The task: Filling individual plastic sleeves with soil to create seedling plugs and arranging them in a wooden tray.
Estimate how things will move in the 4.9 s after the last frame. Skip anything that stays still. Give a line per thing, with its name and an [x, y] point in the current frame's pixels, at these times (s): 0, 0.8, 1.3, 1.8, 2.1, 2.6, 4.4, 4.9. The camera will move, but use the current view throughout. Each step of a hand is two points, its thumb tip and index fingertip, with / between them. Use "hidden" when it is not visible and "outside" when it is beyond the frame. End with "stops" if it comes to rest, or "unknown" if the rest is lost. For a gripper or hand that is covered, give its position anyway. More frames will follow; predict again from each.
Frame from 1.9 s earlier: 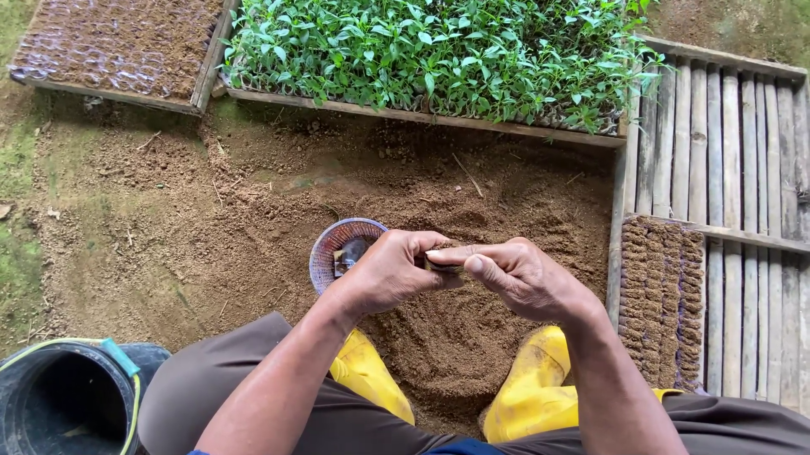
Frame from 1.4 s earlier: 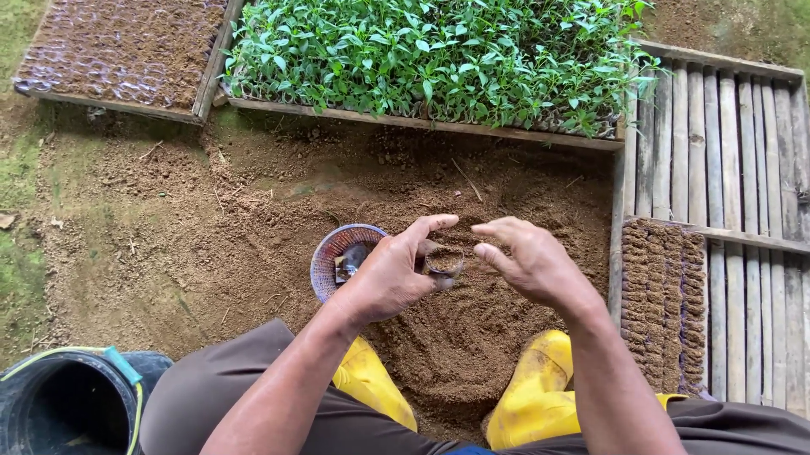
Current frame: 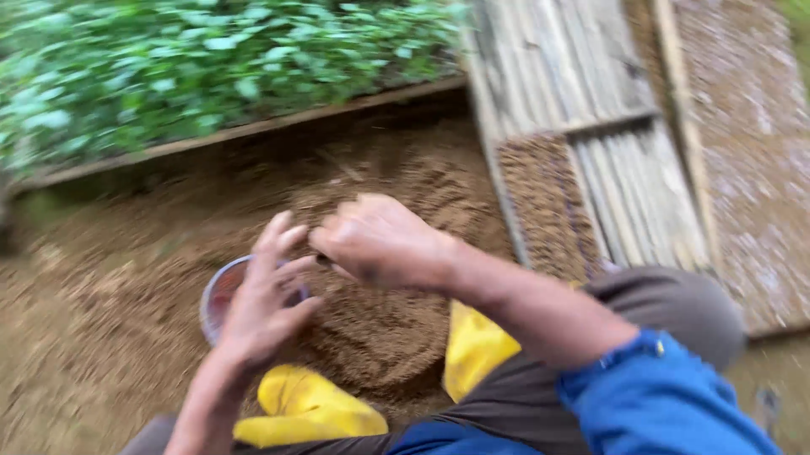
soil-filled plastic sleeve: [324, 257] [631, 231] [597, 253] [593, 256] [595, 261] [605, 257] hidden hidden
right hand: [337, 269]/[336, 247] [624, 240]/[629, 231] [597, 260]/[599, 250] [615, 264]/[583, 249] [623, 274]/[586, 252] [625, 270]/[598, 246] [448, 207]/[429, 163] [430, 223]/[408, 186]

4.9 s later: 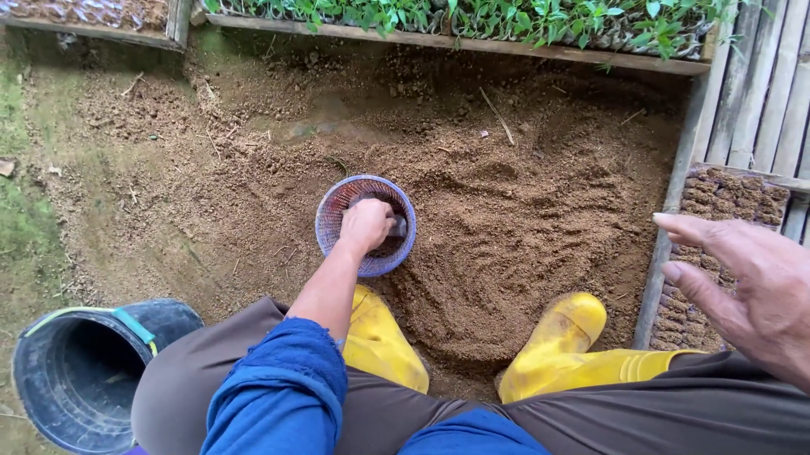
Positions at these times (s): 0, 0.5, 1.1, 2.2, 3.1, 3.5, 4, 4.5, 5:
clear plastic sleeve: [396, 226] [443, 239] [482, 232] [486, 245] [495, 251] [493, 247] [494, 253] [493, 250] [506, 245]
left hand: [392, 220]/[388, 227] [434, 237]/[443, 243] [478, 254]/[478, 248] [476, 237]/[483, 238] [501, 237]/[501, 250] [473, 201]/[508, 234] [504, 247]/[499, 242] [495, 239]/[488, 249] [500, 254]/[504, 237]
right hand: [665, 270]/[659, 214] [546, 258]/[531, 229] [497, 231]/[488, 227] [499, 247]/[494, 235] [497, 236]/[487, 265] [506, 234]/[494, 263] [507, 237]/[500, 259] [509, 238]/[502, 248] [513, 233]/[505, 250]

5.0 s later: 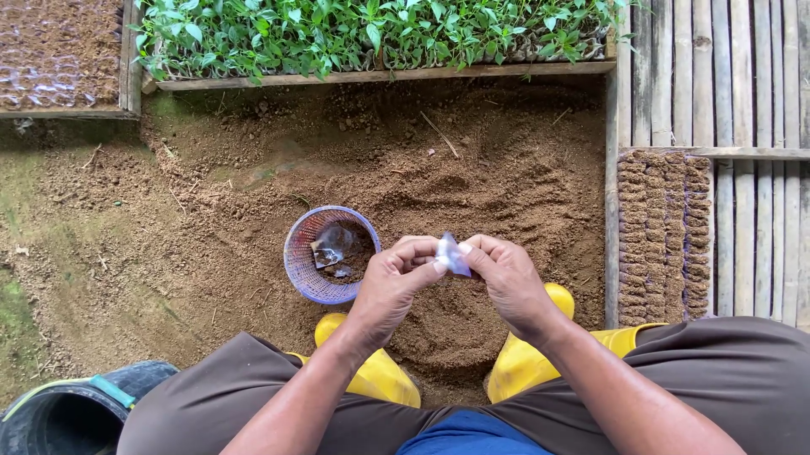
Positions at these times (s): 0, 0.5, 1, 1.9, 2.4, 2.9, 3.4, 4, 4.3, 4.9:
clear plastic sleeve: [452, 255] [456, 259] [457, 263] [441, 248] [436, 258] [440, 256] [435, 259] [442, 270] [436, 259] [443, 254]
left hand: [446, 264]/[449, 248] [447, 258]/[448, 257] [453, 264]/[449, 262] [414, 233]/[423, 236] [424, 248]/[420, 230] [419, 251]/[431, 247] [434, 253]/[425, 232] [441, 255]/[441, 257] [422, 236]/[411, 225] [425, 247]/[442, 245]
right hand: [457, 244]/[452, 260] [455, 251]/[448, 260] [445, 256]/[440, 268] [453, 244]/[449, 246] [464, 238]/[438, 255] [450, 253]/[448, 262] [451, 252]/[448, 262] [443, 260]/[441, 268] [450, 255]/[448, 261] [452, 249]/[446, 255]

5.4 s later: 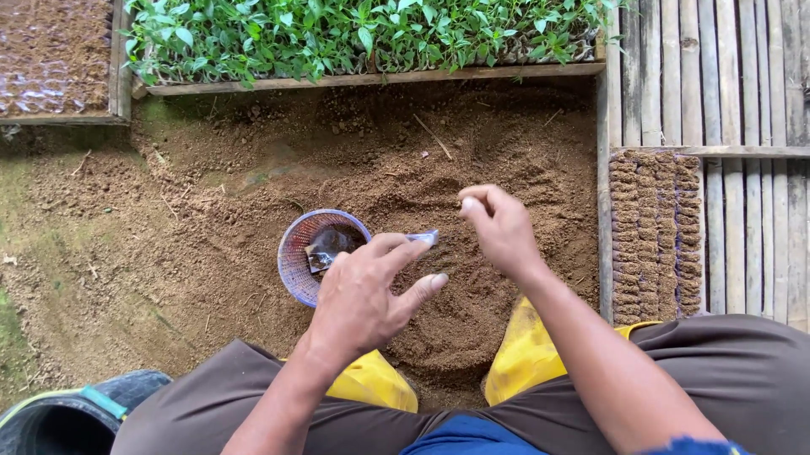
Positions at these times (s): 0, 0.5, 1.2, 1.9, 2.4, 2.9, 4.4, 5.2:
clear plastic sleeve: [421, 239] [408, 220] [408, 230] [406, 233] [404, 228] [403, 211] [429, 231] [426, 223]
left hand: [445, 276]/[428, 244] [424, 265]/[415, 226] [413, 250]/[410, 229] [412, 270]/[410, 243] [411, 266]/[409, 236] [415, 255]/[409, 214] [434, 276]/[439, 240] [421, 260]/[427, 220]
right hand: [468, 205]/[457, 201] [461, 157]/[454, 138] [411, 188]/[405, 182] [423, 211]/[411, 219] [426, 275]/[431, 241] [440, 355]/[429, 318] [427, 177]/[438, 234] [432, 215]/[422, 210]

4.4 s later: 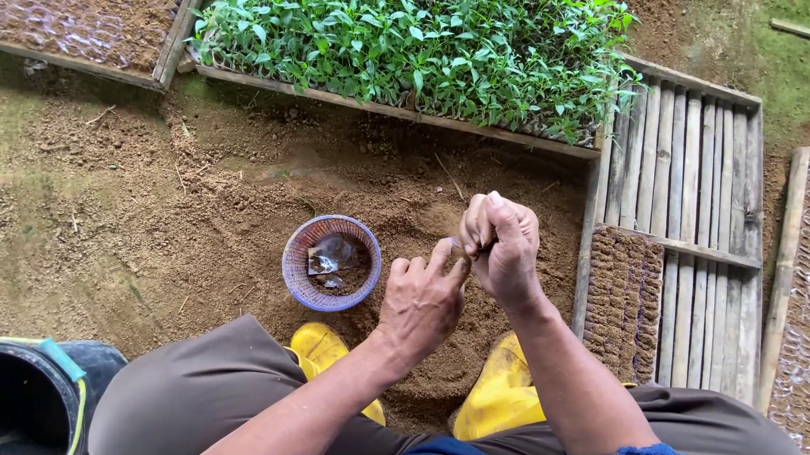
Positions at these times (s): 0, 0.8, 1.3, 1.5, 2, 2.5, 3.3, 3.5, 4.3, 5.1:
clear plastic sleeve: [458, 248] [463, 237] [455, 249] [450, 250] [451, 250] [448, 249] [450, 232] [452, 238] [449, 245] [444, 234]
left hand: [454, 288]/[466, 257] [454, 268]/[465, 235] [446, 265]/[459, 236] [439, 262]/[458, 233] [435, 263]/[452, 229] [433, 256]/[460, 228] [461, 256]/[455, 232] [457, 255]/[452, 240] [457, 261]/[457, 236] [456, 251]/[452, 219]
right hand: [486, 195]/[484, 244] [470, 232]/[459, 226] [455, 241]/[454, 244] [457, 238]/[457, 245] [460, 231]/[457, 247] [454, 239]/[452, 248] [473, 225]/[460, 232] [493, 214]/[463, 229] [465, 238]/[462, 236] [398, 328]/[401, 292]

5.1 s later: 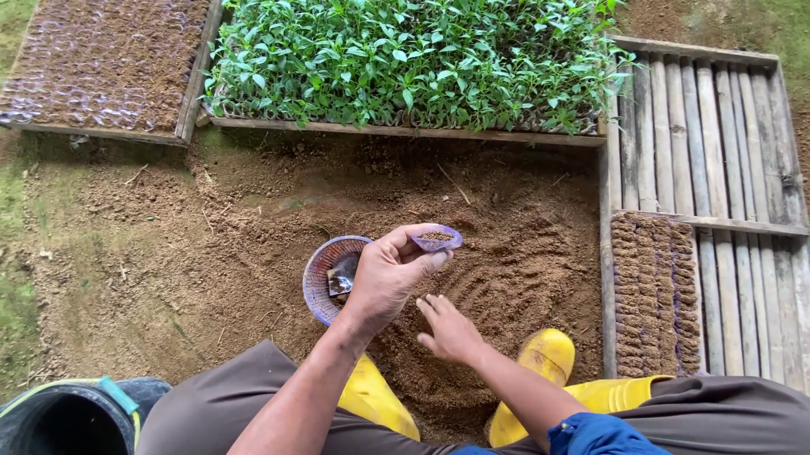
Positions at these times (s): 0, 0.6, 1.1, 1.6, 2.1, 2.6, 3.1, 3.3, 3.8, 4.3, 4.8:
clear plastic sleeve: [437, 240] [395, 210] [434, 241] [471, 271] [472, 274] [477, 277] [475, 277] [476, 279] [475, 279] [475, 281] [473, 268]
left hand: [449, 255]/[443, 224] [388, 220]/[400, 206] [445, 257]/[441, 225] [472, 289]/[471, 258] [474, 292]/[473, 259] [477, 296]/[477, 262] [478, 295]/[479, 260] [478, 298]/[478, 263] [479, 297]/[480, 264] [477, 296]/[479, 263] [474, 288]/[472, 254]
right hand: [419, 338]/[418, 302] [439, 371]/[441, 386] [489, 210]/[485, 236] [525, 181]/[513, 232] [509, 187]/[504, 237] [515, 189]/[512, 239] [508, 196]/[505, 245] [507, 195]/[507, 245] [510, 199]/[513, 254] [506, 207]/[509, 264] [513, 234]/[474, 220]

